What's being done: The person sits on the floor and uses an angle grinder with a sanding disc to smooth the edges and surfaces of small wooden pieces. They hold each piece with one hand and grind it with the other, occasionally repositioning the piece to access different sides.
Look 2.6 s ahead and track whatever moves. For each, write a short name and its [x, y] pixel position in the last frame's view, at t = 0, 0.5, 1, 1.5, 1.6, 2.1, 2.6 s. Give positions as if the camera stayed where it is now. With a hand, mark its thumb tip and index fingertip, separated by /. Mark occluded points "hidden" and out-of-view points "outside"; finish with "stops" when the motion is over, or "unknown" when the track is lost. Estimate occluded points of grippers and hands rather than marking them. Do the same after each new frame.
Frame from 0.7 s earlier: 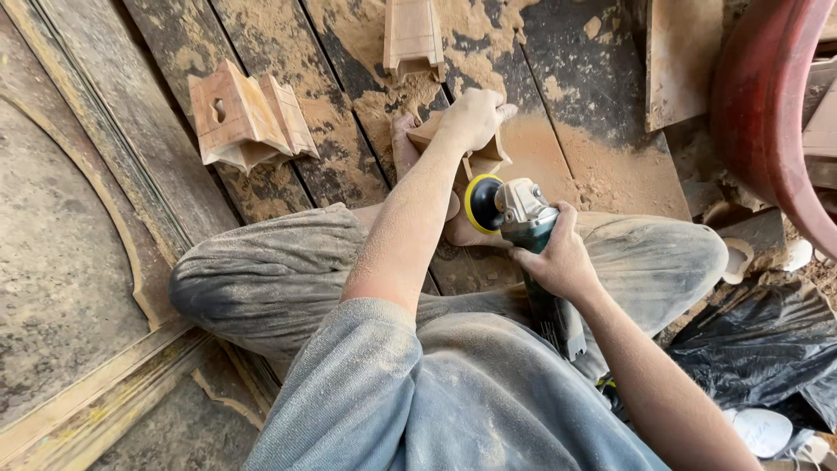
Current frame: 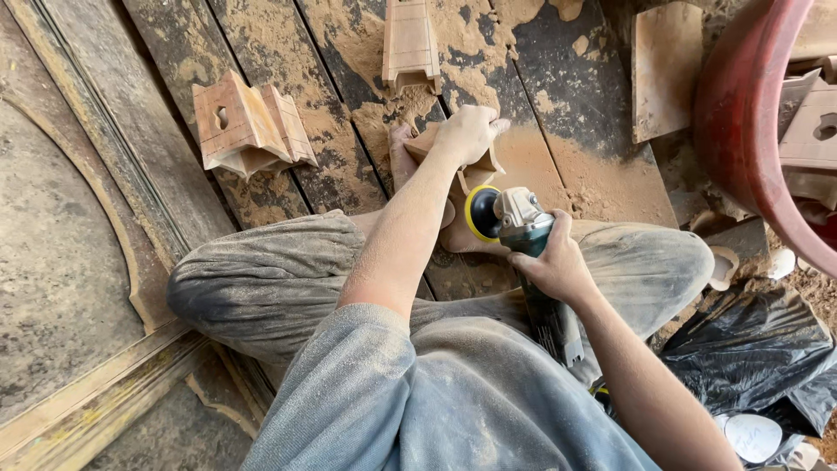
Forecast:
teal angle grinder with yellow sanding disc: [532, 246] [531, 246] [529, 243] [582, 261] [606, 265] [610, 271] [602, 269]
hollow square wooden piece: [463, 157] [461, 158] [461, 158] [465, 169] [468, 162] [448, 153] [449, 170]
left hand: [507, 122]/[492, 135] [507, 123]/[490, 141] [506, 124]/[496, 138] [486, 146]/[489, 142] [478, 138]/[488, 129] [432, 135]/[449, 100] [435, 170]/[423, 143]
right hand: [512, 254]/[548, 216] [515, 258]/[548, 219] [512, 253]/[547, 215] [557, 249]/[592, 221] [594, 253]/[610, 227] [613, 265]/[616, 235] [619, 252]/[614, 233]

